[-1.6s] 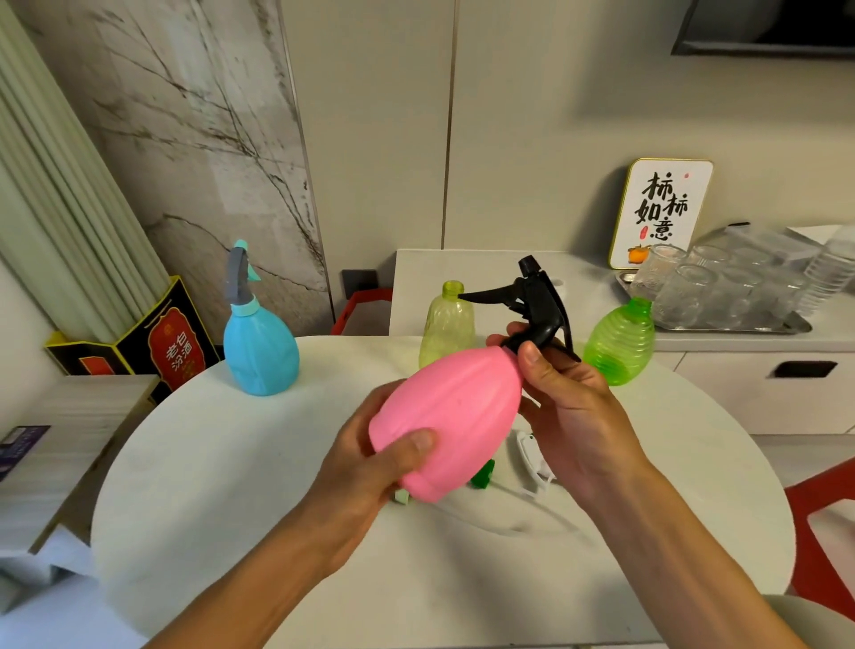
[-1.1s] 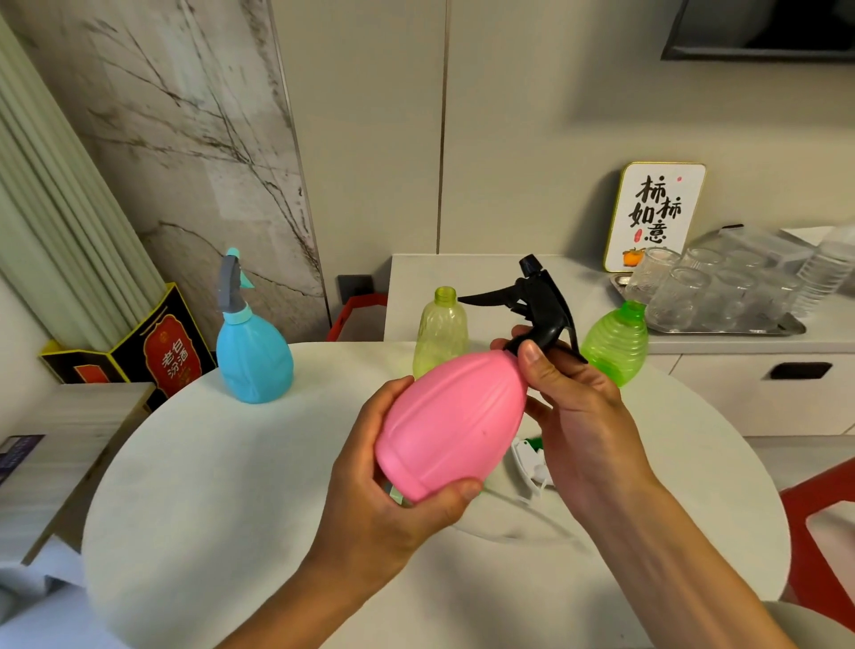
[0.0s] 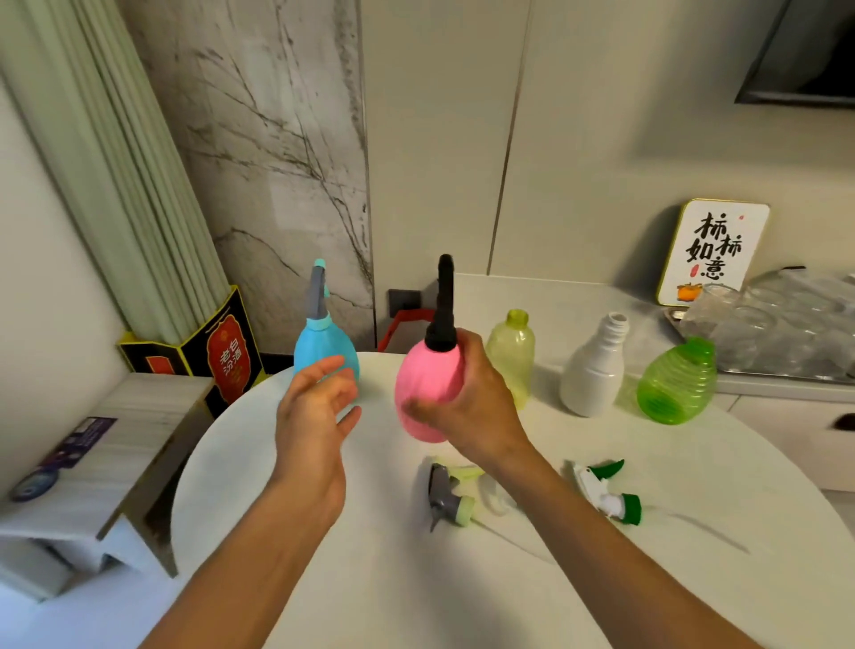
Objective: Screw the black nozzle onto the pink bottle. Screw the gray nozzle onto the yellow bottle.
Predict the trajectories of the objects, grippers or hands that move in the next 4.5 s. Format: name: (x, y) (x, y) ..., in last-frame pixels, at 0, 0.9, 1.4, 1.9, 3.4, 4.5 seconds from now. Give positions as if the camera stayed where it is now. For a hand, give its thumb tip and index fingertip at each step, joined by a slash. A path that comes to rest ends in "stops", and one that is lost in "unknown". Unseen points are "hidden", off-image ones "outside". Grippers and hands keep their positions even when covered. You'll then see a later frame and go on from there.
pink bottle: (429, 388) (414, 368) stops
black spray nozzle: (444, 305) (414, 305) stops
translucent yellow bottle: (510, 356) (510, 356) (504, 368) (452, 389) (442, 437) (449, 438)
gray spray nozzle: (445, 494) (445, 494) (445, 494) (445, 494) (690, 322) (661, 330)
left hand: (350, 379)/(347, 354) (380, 370)/(381, 351) (446, 411)/(446, 387) (486, 437)/(430, 361) (453, 483)/(424, 402) (457, 481)/(428, 402)
right hand: (397, 404)/(439, 333) (459, 413)/(486, 382) (489, 350)/(524, 332) (487, 453)/(495, 398) (680, 341)/(679, 336) (649, 352)/(653, 343)

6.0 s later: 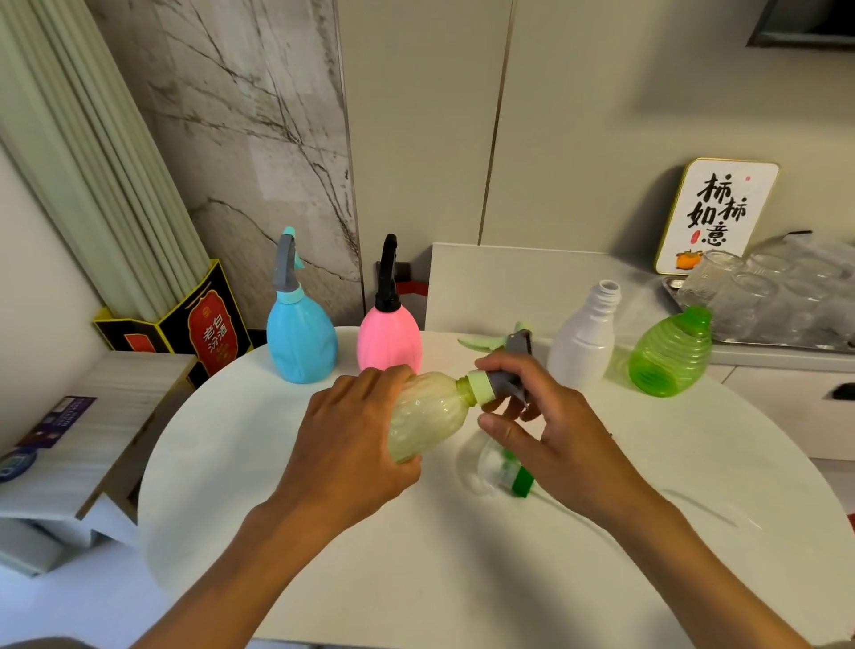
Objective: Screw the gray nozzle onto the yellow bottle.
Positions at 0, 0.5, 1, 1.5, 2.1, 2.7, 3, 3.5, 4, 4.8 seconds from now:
translucent yellow bottle: (426, 413) (431, 424) (426, 442) (430, 428) (433, 423) (453, 445) (449, 432) (460, 480) (464, 479) (470, 489)
gray spray nozzle: (509, 367) (509, 408) (501, 428) (511, 418) (512, 427) (547, 474) (551, 396) (518, 353) (524, 363) (510, 330)
left hand: (425, 462)/(408, 374) (425, 468)/(418, 383) (415, 490)/(426, 404) (410, 480)/(416, 391) (402, 474)/(406, 386) (420, 490)/(433, 403) (460, 488)/(453, 398) (503, 514)/(491, 431) (509, 513)/(498, 430) (512, 510)/(502, 440)
right hand: (481, 415)/(477, 374) (499, 421)/(492, 385) (479, 448)/(471, 420) (482, 413)/(481, 385) (475, 429)/(481, 373) (488, 400)/(491, 406) (565, 347)/(507, 353) (494, 397)/(511, 331) (499, 389)/(493, 342) (506, 382)/(487, 360)

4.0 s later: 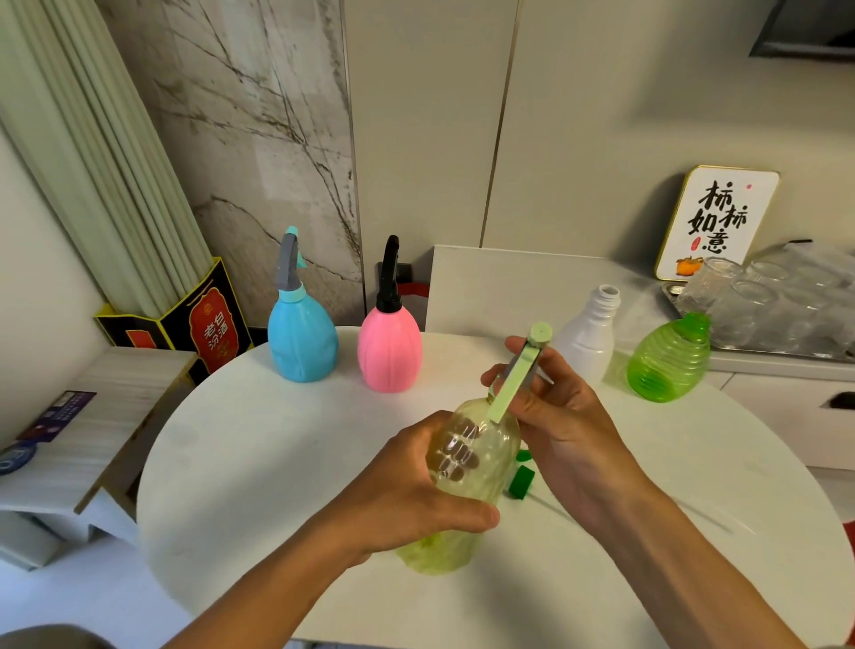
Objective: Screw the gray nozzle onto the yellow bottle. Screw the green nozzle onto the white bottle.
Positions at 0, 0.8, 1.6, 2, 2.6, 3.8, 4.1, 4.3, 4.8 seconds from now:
translucent yellow bottle: (462, 479) (468, 489) (475, 502) (476, 492) (473, 474) (481, 343) (495, 339) stops
gray spray nozzle: (524, 365) (510, 333) (516, 334) (531, 340) (518, 330) (501, 262) stops
white bottle: (588, 339) (588, 339) (588, 339) (588, 339) (588, 339) (588, 339) (588, 339) (588, 339) (575, 362)
left hand: (506, 515)/(497, 432) (509, 511)/(501, 441) (509, 520)/(513, 459) (514, 520)/(516, 445) (513, 499)/(496, 395) (473, 418)/(453, 372) (470, 427)/(456, 376) (479, 430)/(468, 381) (537, 454)/(504, 357)
right hand: (498, 391)/(493, 344) (505, 384)/(487, 362) (512, 375)/(485, 362) (519, 376)/(481, 353) (498, 376)/(476, 343) (462, 342)/(505, 306) (515, 363)/(556, 331) (579, 320)/(647, 295) (560, 355)/(600, 307)

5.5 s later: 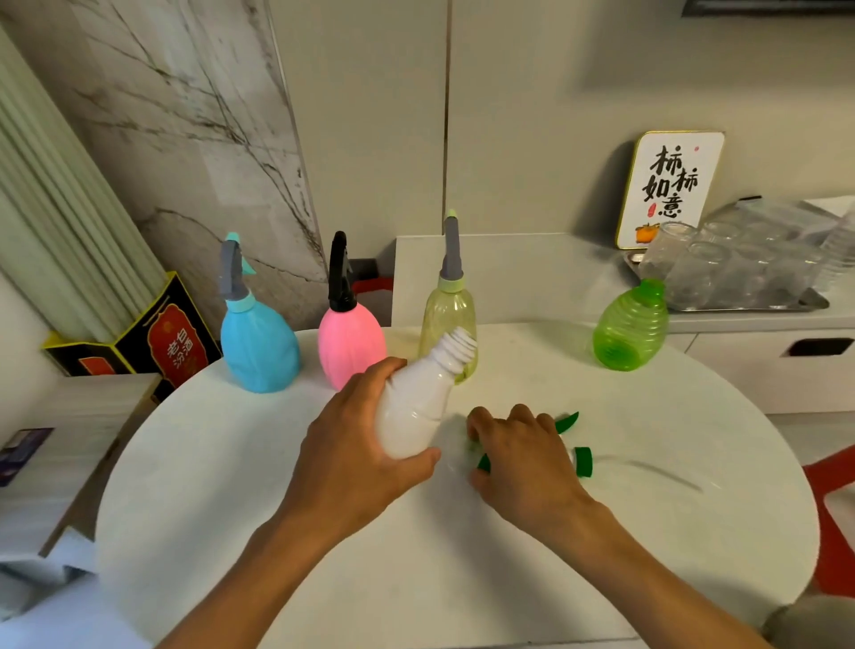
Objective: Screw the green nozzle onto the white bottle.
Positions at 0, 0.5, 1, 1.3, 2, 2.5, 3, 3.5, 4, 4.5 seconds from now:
white bottle: (417, 400) (413, 415) (417, 415) (417, 413) (418, 412) (431, 420) (438, 426) (419, 432) (412, 440) (417, 441)
green and clear spray nozzle: (481, 452) (678, 278) (674, 276) (659, 278) (621, 291) (524, 343) (533, 351) (527, 399) (524, 410) (531, 424)
left hand: (447, 457)/(407, 365) (434, 470)/(402, 382) (433, 470)/(401, 387) (431, 468)/(399, 384) (433, 468)/(400, 383) (443, 475)/(418, 381) (449, 483)/(426, 388) (418, 486)/(419, 387) (406, 497)/(420, 398) (396, 497)/(416, 400)
right hand: (476, 456)/(474, 428) (646, 300)/(692, 258) (640, 300)/(693, 247) (629, 303)/(682, 249) (590, 323)/(634, 264) (496, 385)/(526, 309) (492, 378)/(524, 314) (493, 420)/(487, 381) (491, 431)/(494, 388) (491, 431)/(491, 377)

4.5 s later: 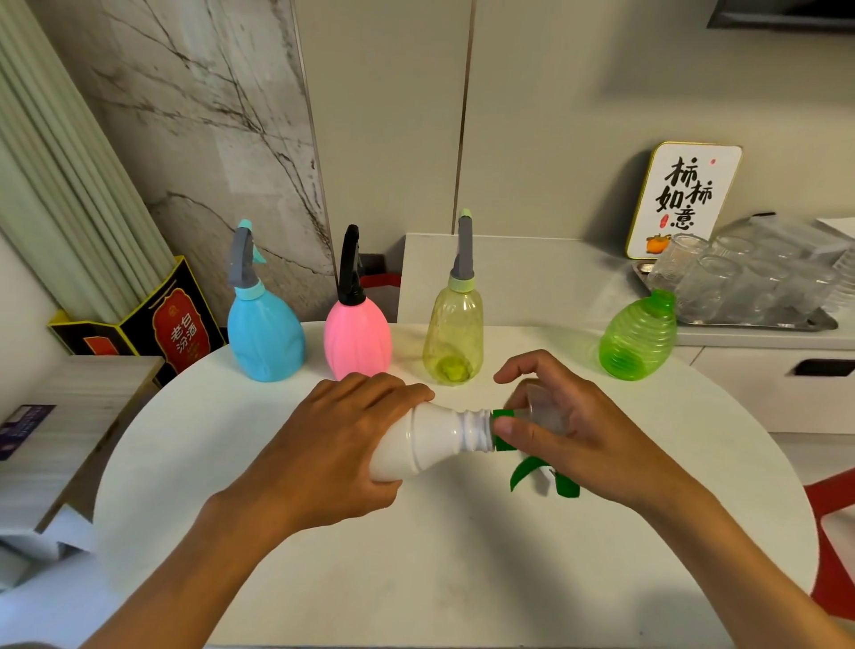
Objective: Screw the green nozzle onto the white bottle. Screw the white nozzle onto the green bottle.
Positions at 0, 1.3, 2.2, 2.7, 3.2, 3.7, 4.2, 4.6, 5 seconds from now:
white bottle: (421, 439) (450, 470) (480, 499) (493, 486) (502, 427) (550, 337) (553, 332) (562, 330) (562, 330)
green and clear spray nozzle: (538, 428) (530, 316) (532, 328) (544, 316) (532, 289) (568, 252) (578, 251) stops
left hand: (397, 493)/(422, 398) (465, 504)/(483, 419) (499, 532)/(532, 465) (524, 529)/(535, 442) (495, 452)/(468, 386) (469, 441)/(464, 396) (475, 447)/(472, 397) (477, 434)/(467, 382) (462, 436)/(458, 381)
right hand: (496, 433)/(499, 379) (552, 361)/(508, 340) (537, 357)/(496, 344) (540, 348)/(511, 346) (510, 364)/(502, 339) (547, 305)/(554, 294) (543, 318)/(560, 297) (646, 300)/(692, 281) (606, 326)/(669, 298)

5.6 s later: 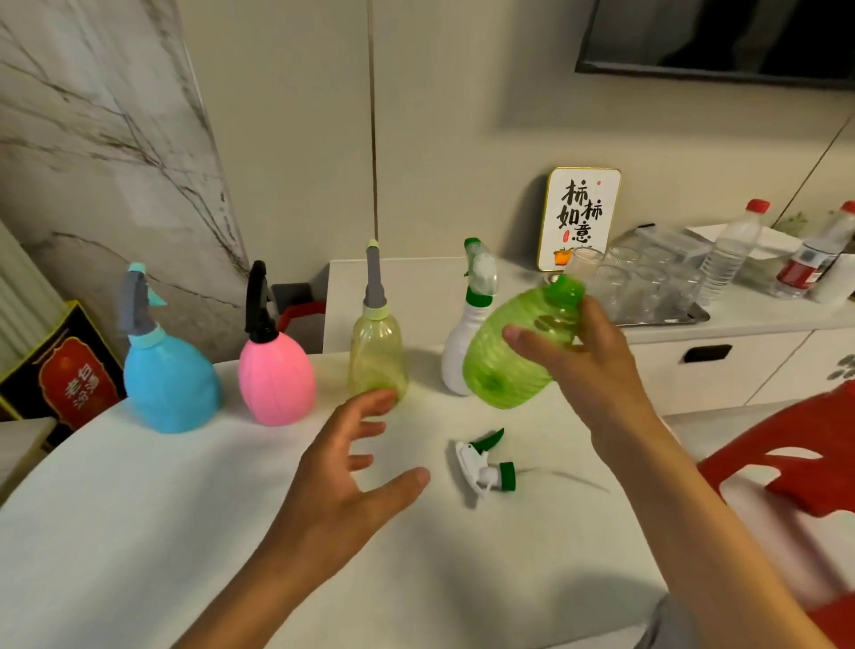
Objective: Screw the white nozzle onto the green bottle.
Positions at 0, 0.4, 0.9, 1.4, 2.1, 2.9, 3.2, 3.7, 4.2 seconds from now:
ribbed green bottle: (518, 347) (352, 439) (351, 461) (375, 467) (387, 478) (378, 495) (377, 490) (374, 483) (374, 479)
white spray nozzle with green trigger: (480, 466) (480, 466) (555, 324) (576, 322) (474, 381) (463, 406) (459, 407) (454, 399) (452, 389)
left hand: (433, 486)/(402, 392) (399, 510)/(362, 398) (393, 529)/(354, 408) (408, 535)/(375, 413) (408, 549)/(388, 418) (393, 564)/(393, 432) (385, 552)/(392, 430) (379, 536)/(386, 420) (382, 534)/(386, 416)
right hand: (492, 349)/(517, 311) (476, 459)/(455, 419) (542, 357)/(584, 309) (560, 355)/(589, 299) (462, 423)/(480, 348) (452, 445)/(435, 391) (433, 452)/(433, 395) (415, 431)/(438, 366) (416, 430)/(440, 357)

